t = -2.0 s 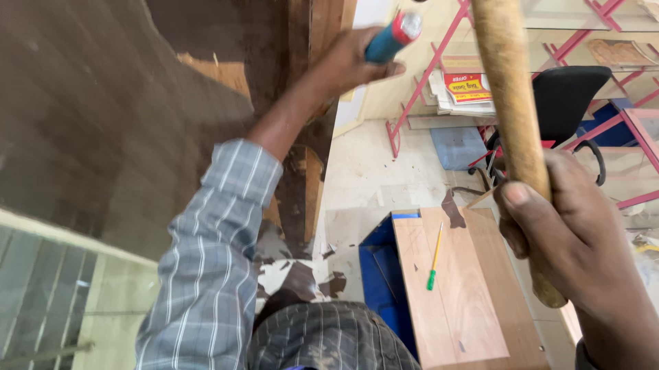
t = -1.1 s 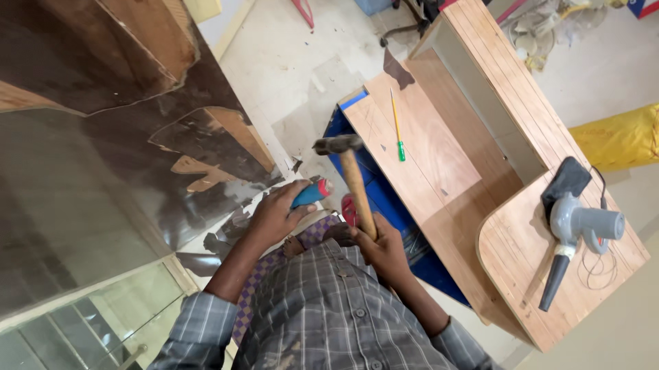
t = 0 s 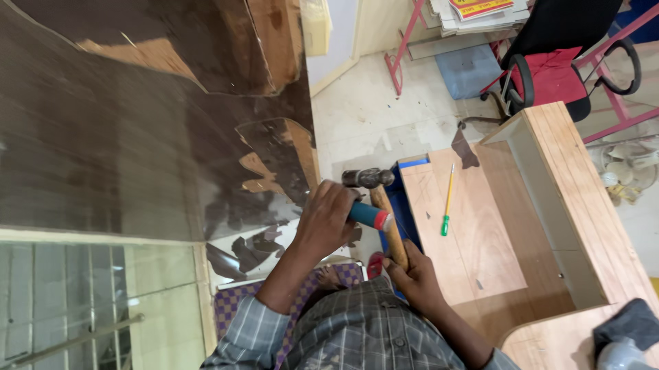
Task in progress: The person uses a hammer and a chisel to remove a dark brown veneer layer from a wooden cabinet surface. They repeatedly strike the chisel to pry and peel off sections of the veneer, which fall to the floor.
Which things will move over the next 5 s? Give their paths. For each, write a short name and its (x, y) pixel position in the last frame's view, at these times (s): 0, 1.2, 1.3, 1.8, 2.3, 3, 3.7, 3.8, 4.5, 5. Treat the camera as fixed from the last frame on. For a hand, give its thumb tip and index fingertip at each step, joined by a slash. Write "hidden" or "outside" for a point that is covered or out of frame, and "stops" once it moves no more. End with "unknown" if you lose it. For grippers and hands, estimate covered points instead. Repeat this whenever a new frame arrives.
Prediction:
ball-peen hammer with wooden handle: (389, 225) (459, 144) (467, 139) (466, 130) (468, 134) (477, 134) (490, 136) (496, 135) (554, 144) (522, 127)
chisel with blue and red handle: (357, 212) (424, 131) (430, 121) (438, 84) (435, 68) (435, 70) (432, 60) (430, 57) (423, 46) (427, 89)
left hand: (353, 219)/(357, 198) (414, 116)/(416, 114) (418, 104)/(422, 103) (423, 69)/(424, 62) (416, 55)/(423, 44) (415, 58)/(428, 41) (411, 48)/(423, 33) (409, 44)/(421, 28) (403, 36)/(411, 23) (410, 75)/(416, 66)
right hand: (386, 260)/(390, 258) (419, 175)/(421, 175) (423, 172)/(426, 170) (426, 169)/(427, 171) (426, 169)/(430, 166) (434, 165)/(436, 164) (446, 166)/(447, 166) (453, 166)/(453, 169) (517, 160)/(507, 164) (477, 165)/(475, 165)

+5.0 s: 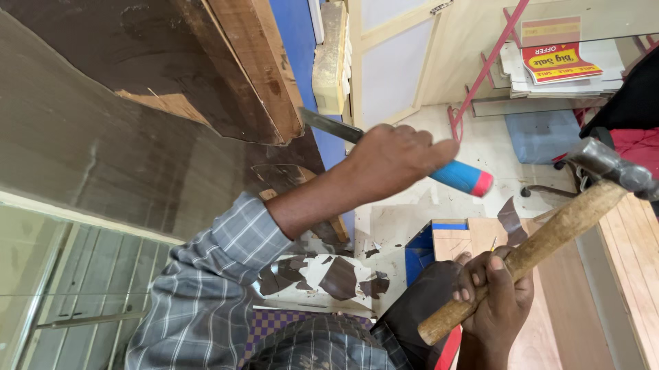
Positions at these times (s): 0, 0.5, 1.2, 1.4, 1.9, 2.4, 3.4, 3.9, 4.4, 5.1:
ball-peen hammer with wooden handle: (556, 232) (501, 243) (493, 230) (493, 231) (492, 232) (497, 241) (508, 255) (485, 247) (513, 252) (589, 280)
chisel with blue and red handle: (447, 173) (454, 162) (454, 155) (459, 152) (456, 154) (452, 152) (446, 174) (450, 172) (448, 167) (446, 161)
left hand: (430, 156)/(437, 148) (436, 146)/(447, 139) (434, 139)/(444, 131) (437, 135)/(450, 125) (437, 137)/(446, 130) (433, 137)/(443, 127) (430, 156)/(434, 154) (435, 155)/(438, 152) (432, 151)/(437, 148) (428, 145)/(433, 141)
right hand: (497, 262)/(494, 261) (464, 258)/(463, 267) (453, 253)/(455, 259) (453, 253)/(455, 258) (452, 257)/(453, 262) (455, 270)/(456, 266) (468, 275)/(468, 267) (448, 269)/(449, 274) (468, 275)/(467, 273) (525, 292)/(516, 297)

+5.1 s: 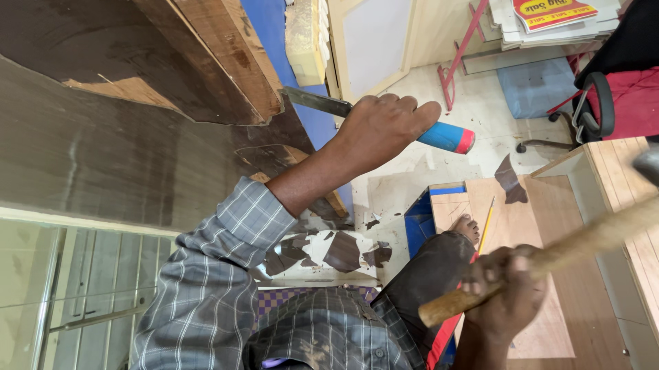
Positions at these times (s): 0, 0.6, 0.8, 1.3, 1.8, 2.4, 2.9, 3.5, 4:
ball-peen hammer with wooden handle: (582, 245) (528, 226) (505, 227) (491, 220) (481, 220) (479, 221) (480, 220) stops
right hand: (518, 262)/(510, 268) (478, 250)/(476, 251) (463, 246)/(464, 248) (450, 243)/(451, 222) (445, 244)/(445, 248) (444, 245)/(445, 249) (444, 244)/(444, 246) stops

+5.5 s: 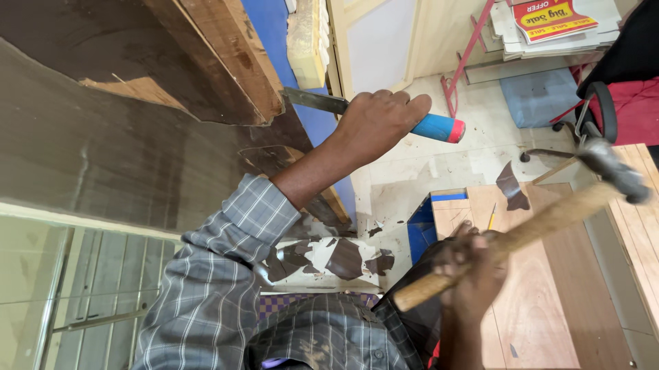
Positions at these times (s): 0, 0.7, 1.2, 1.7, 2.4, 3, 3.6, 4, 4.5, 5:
ball-peen hammer with wooden handle: (541, 224) (509, 223) (501, 228) (502, 255) (521, 238) (544, 231) (538, 244) (491, 240) (524, 239) (519, 232)
chisel with blue and red handle: (426, 125) (422, 141) (406, 147) (407, 141) (420, 124) (413, 123) (391, 194) (391, 181) (403, 142) (402, 134)
left hand: (405, 113)/(409, 110) (416, 128)/(411, 122) (412, 132)/(401, 126) (406, 131)/(401, 118) (414, 118)/(405, 104) (410, 116)/(403, 103) (394, 183)/(386, 178) (409, 167)/(387, 159) (419, 131)/(397, 118) (417, 126)/(395, 115)
right hand: (480, 238)/(476, 243) (464, 248)/(465, 253) (453, 261)/(454, 266) (434, 269)/(435, 274) (452, 256)/(449, 266) (478, 260)/(480, 268) (474, 269)/(476, 271) (443, 272)/(445, 282) (466, 270)/(468, 280) (458, 266)/(461, 279)

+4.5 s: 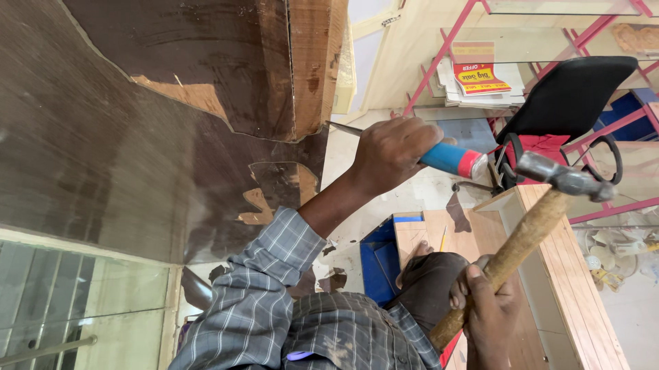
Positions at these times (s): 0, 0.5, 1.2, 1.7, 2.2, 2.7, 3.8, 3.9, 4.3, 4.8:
ball-peen hammer with wooden handle: (520, 242) (521, 234) (504, 232) (562, 234) (520, 228) (400, 261) (362, 245) (361, 246) (410, 221) (432, 222)
chisel with blue and red handle: (436, 155) (435, 149) (432, 146) (430, 141) (382, 191) (350, 308) hidden hidden (383, 251) (498, 147)
left hand: (448, 147)/(435, 135) (446, 143)/(433, 132) (441, 137)/(427, 129) (435, 132)/(425, 123) (381, 197)/(379, 182) (347, 312)/(350, 296) unknown
right hand: (473, 269)/(474, 278) (471, 264)/(472, 275) (463, 262)/(469, 270) (502, 257)/(503, 267) (473, 256)/(477, 268) (403, 291)/(415, 289) (374, 268)/(380, 255) (374, 269)/(379, 252) (412, 253)/(415, 248) (424, 252)/(428, 252)

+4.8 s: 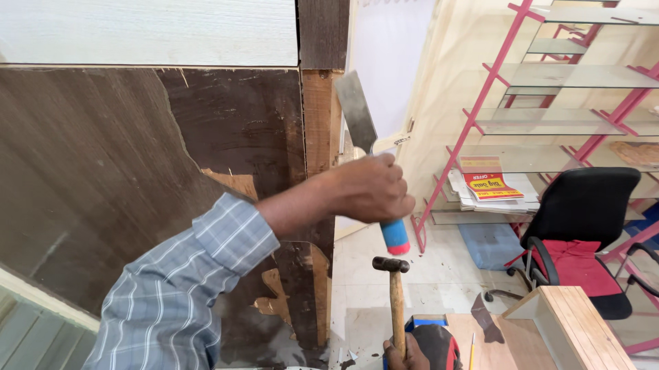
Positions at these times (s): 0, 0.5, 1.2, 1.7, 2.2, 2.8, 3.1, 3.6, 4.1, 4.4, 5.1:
ball-peen hammer with wooden handle: (397, 308) (404, 298) (414, 288) (406, 283) (377, 267) (358, 194) (391, 199) (348, 182) (369, 188) (347, 187) (336, 203)
chisel with blue and red handle: (391, 228) (381, 219) (331, 220) (339, 209) (279, 146) (271, 107) (272, 106) (274, 102) (266, 111) (263, 111) (246, 137)
left hand: (401, 209)/(379, 201) (382, 199)/(366, 194) (340, 199)/(329, 191) (340, 179)/(321, 183) (276, 123)/(264, 125) (259, 87)/(252, 90) (261, 91)/(253, 86) (271, 96)/(259, 82) (268, 102)/(250, 99) (261, 102)/(247, 92) (248, 118)/(227, 112)
right hand: (388, 342)/(393, 343) (394, 334)/(397, 336) (405, 313)/(401, 324) (400, 315)/(400, 323) (377, 303)/(376, 307) (347, 235)/(344, 238) (348, 232)/(342, 228) (341, 208)/(334, 220) (357, 221)/(344, 227) (343, 220)/(336, 231) (333, 228)/(327, 243)

